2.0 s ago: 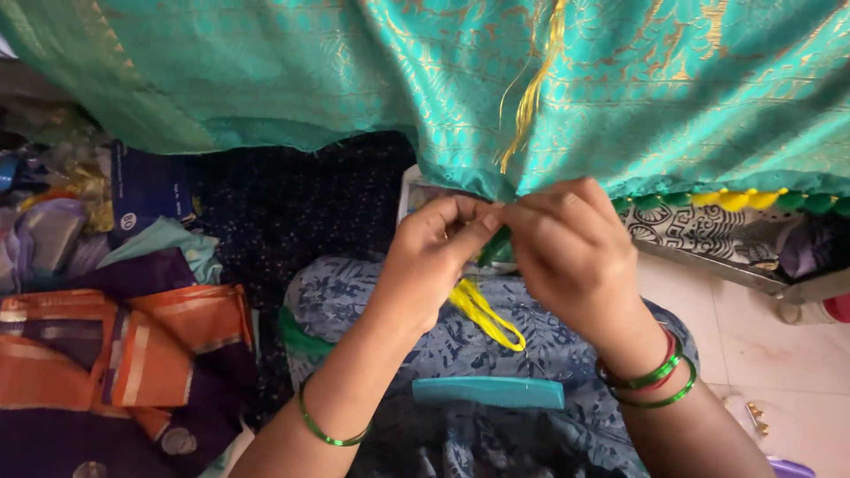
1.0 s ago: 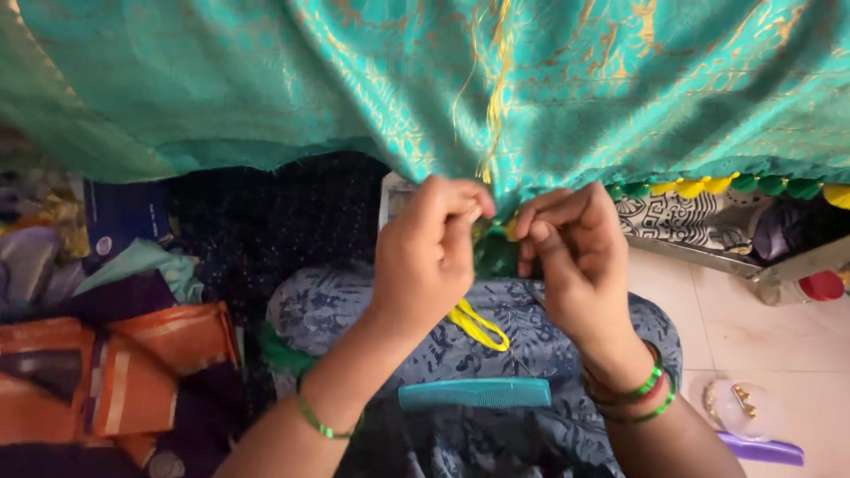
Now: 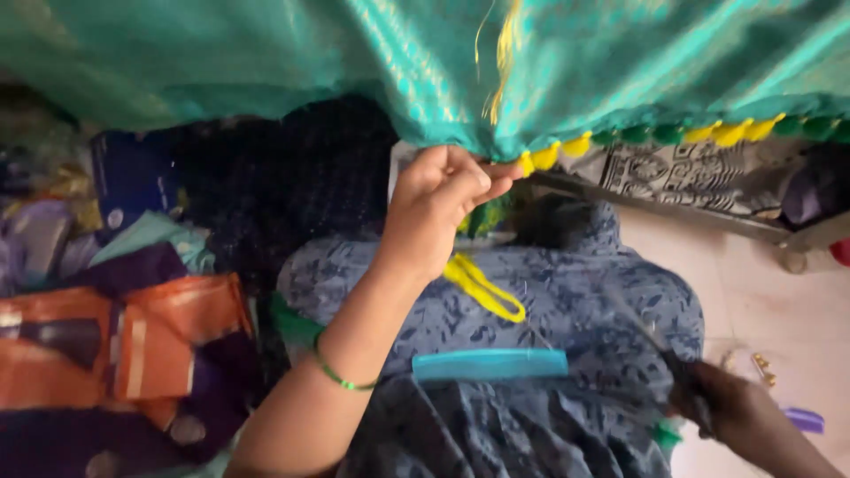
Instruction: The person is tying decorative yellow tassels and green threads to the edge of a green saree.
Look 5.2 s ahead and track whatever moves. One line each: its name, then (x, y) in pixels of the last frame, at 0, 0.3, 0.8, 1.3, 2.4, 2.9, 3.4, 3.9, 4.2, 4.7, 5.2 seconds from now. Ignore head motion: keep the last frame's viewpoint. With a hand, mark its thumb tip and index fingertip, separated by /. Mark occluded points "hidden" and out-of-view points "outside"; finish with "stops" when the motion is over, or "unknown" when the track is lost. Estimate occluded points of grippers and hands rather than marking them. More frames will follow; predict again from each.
black-handled scissors: (664, 356) (598, 304) (629, 262) (607, 189) (610, 326) (639, 300) stops
green saree with gold pattern: (452, 69) (455, 65) (441, 57) (437, 48) (434, 58) (434, 58) (469, 44) (484, 49) (491, 55) (482, 56) (479, 49)
green thread bundle: (483, 215) (486, 223) (471, 194) (478, 202) (376, 292) (364, 311) (547, 178) (499, 221) (486, 234) (474, 226) (487, 210)
left hand: (481, 172)/(474, 172) (471, 186)/(468, 189) (494, 148)/(490, 142) (487, 172)/(499, 169) (362, 369)/(377, 381) (314, 361)/(336, 367) (508, 173)/(510, 142) (499, 133)/(506, 118) (487, 150)/(502, 142) (489, 183)/(493, 185) (498, 163)/(510, 191)
right hand: (673, 402)/(675, 387) (627, 383)/(631, 362) (641, 338)/(679, 312) (637, 269)/(680, 223) (664, 376)/(651, 352) (413, 263)/(392, 260) (572, 173)/(577, 174) (509, 235)/(511, 223) (524, 210)/(520, 209) (517, 200)/(508, 199) (507, 191)/(504, 180)

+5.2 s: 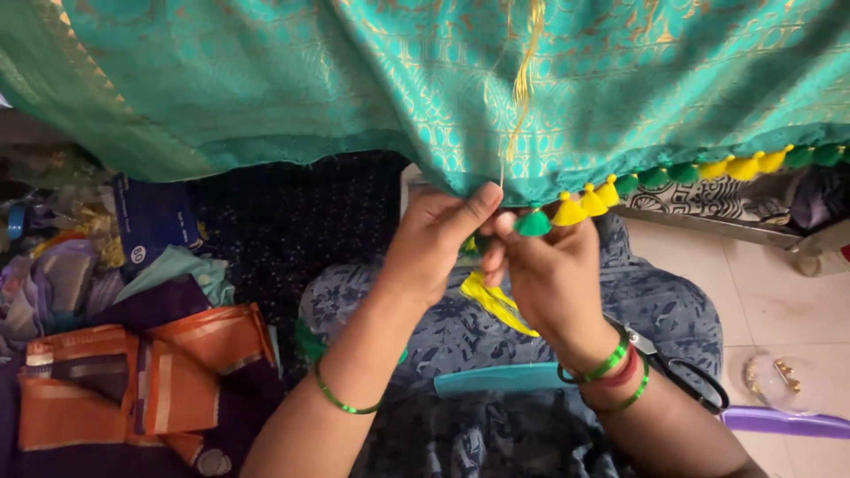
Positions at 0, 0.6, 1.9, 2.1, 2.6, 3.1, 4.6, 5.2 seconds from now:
teal comb: (505, 380) (505, 380) (505, 380) (505, 380) (505, 380) (505, 380) (505, 380) (473, 398)
green saree with gold pattern: (465, 93) (469, 69) (458, 71) (460, 52) (459, 53) (457, 55) (470, 111) (463, 130)
green thread bundle: (481, 247) (498, 226) (546, 229) (454, 231) (454, 231) (454, 231) (547, 257) (546, 262)
left hand: (490, 199)/(504, 224) (504, 196)/(522, 206) (497, 198)/(490, 216) (446, 193)/(447, 182) unknown
right hand: (501, 224)/(498, 213) (521, 210)/(537, 207) unknown

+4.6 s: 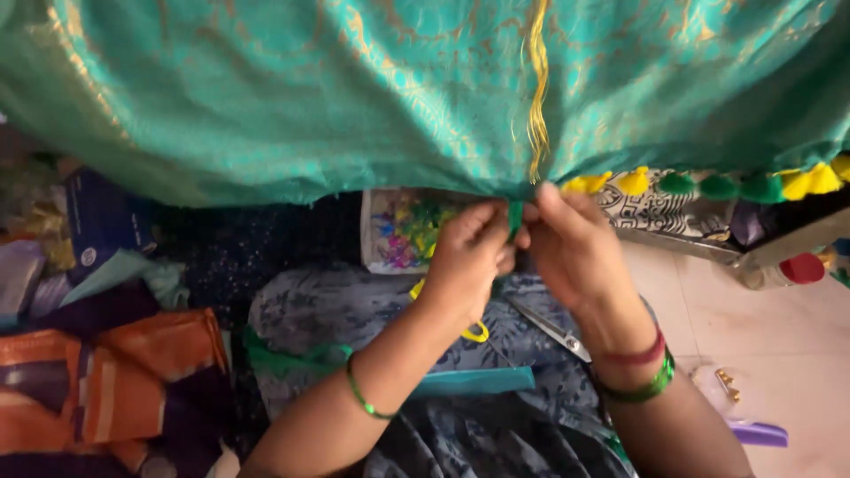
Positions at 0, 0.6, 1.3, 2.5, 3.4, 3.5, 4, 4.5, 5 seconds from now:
teal comb: (471, 382) (440, 388) (659, 205) (621, 248) (468, 427) (485, 398) stops
green saree with gold pattern: (445, 100) (438, 115) (462, 87) (463, 81) (465, 78) (468, 80) (468, 86) (484, 91) (489, 100)
green thread bundle: (513, 232) (512, 234) (509, 239) (510, 225) (503, 249) (506, 242) (507, 272) (530, 252) (545, 249)
left hand: (511, 214)/(527, 217) (539, 183)/(546, 168) (536, 182)/(543, 186) (529, 189)/(535, 185) (514, 212)/(523, 220) (511, 223)/(521, 231) (515, 225)/(522, 226) (538, 228)/(546, 229) (545, 237)/(550, 232)
right hand: (553, 203)/(524, 203) (483, 382)/(467, 375) (610, 231)/(578, 199) (600, 242)/(565, 226) (511, 405)/(489, 383) (516, 363)/(515, 344) (537, 227)/(523, 240) (583, 212)/(600, 196) (585, 197)/(589, 183)

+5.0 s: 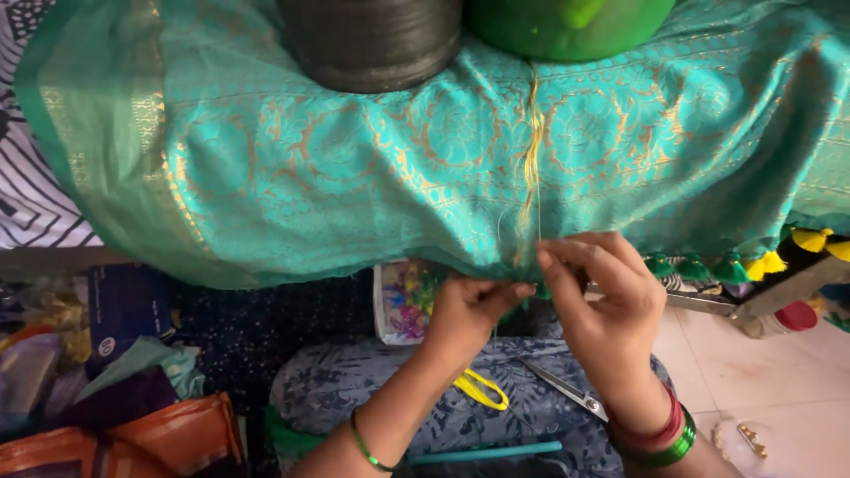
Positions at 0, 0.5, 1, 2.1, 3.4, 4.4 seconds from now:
green saree with gold pattern: (465, 173) (466, 174) (455, 165) (446, 177) (462, 172) (468, 179)
green thread bundle: (523, 303) (525, 319) (515, 308) (517, 318) hidden (471, 308)
left hand: (526, 291)/(530, 285) (519, 291)/(528, 297) (506, 286)/(517, 293) (517, 299)/(525, 306) (500, 295)/(504, 295) (503, 304)/(495, 298)
right hand: (549, 257)/(551, 245) (604, 384)/(593, 383) (645, 362)/(625, 340) (513, 370)/(519, 339) (498, 284)/(478, 271) (539, 320)/(505, 299)

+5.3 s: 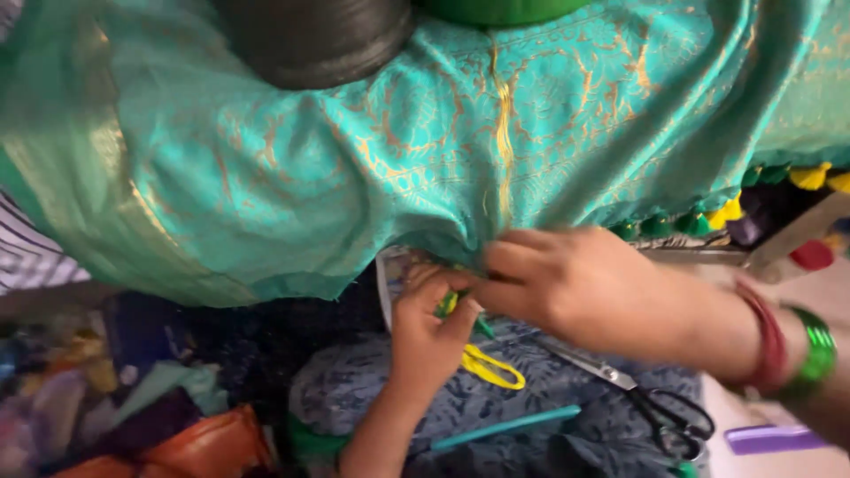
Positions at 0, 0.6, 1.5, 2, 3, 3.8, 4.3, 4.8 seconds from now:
green saree with gold pattern: (432, 166) (424, 160) (434, 153) (419, 160) (428, 158) (432, 160) (413, 159) (425, 167)
green thread bundle: (465, 312) (498, 291) (499, 286) (499, 286) (496, 274) hidden hidden (506, 285)
gold thread strand: hidden (497, 276) (487, 268) (494, 266) (512, 265) hidden hidden hidden
left hand: (478, 294)/(471, 282) (495, 285)/(489, 279) (472, 266)/(468, 269) (483, 275)/(490, 262) (483, 281)/(481, 279) (514, 291)/(512, 283) (491, 278)/(489, 279) (499, 298)/(498, 294)
right hand: (515, 314)/(489, 294) (518, 275)/(516, 273) (510, 273)/(514, 280) (507, 274)/(506, 273) (540, 269)/(538, 255) (543, 287)/(523, 267) (514, 281)/(498, 260) (526, 253)/(527, 251)

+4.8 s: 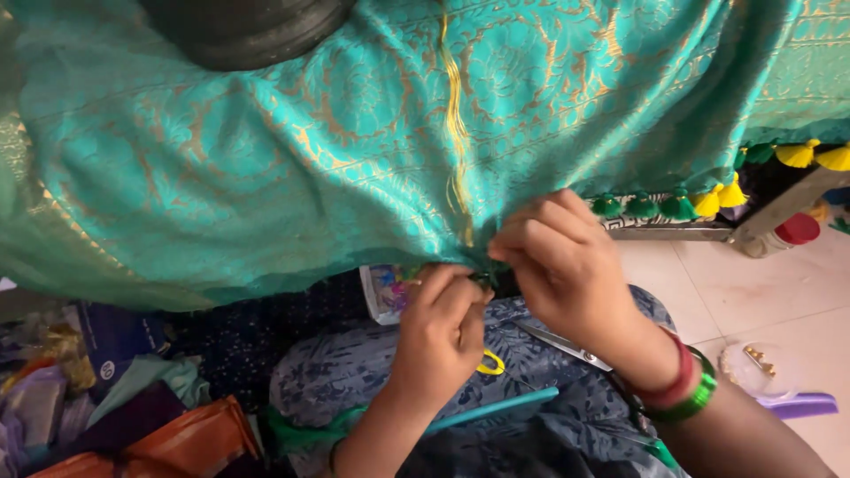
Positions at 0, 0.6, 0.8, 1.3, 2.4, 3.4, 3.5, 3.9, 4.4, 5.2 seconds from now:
black-handled scissors: (584, 356) (584, 356) (584, 356) (584, 356) (584, 356) (584, 356) (584, 356) (584, 356) (584, 356) (586, 379)
gold thread strand: hidden hidden (497, 279) (476, 269) (482, 276) (485, 278) (485, 278) (487, 279) (488, 279) (463, 273)
left hand: (480, 295)/(478, 292) (471, 283)/(487, 258) (473, 290)/(478, 274) (452, 271)/(448, 274) (451, 274)/(444, 281) (464, 275)/(465, 272) (464, 278)/(463, 274) (474, 281)/(472, 279) (459, 266)/(453, 271) (459, 293)/(454, 290)
right hand: (505, 249)/(505, 247) (510, 284)/(510, 271) (526, 281)/(519, 271) (531, 278)/(498, 265) (537, 287)/(503, 276) (490, 273)/(468, 258) (490, 282)/(462, 261) (510, 286)/(491, 264) (522, 271)/(529, 273) (625, 423)/(600, 391)

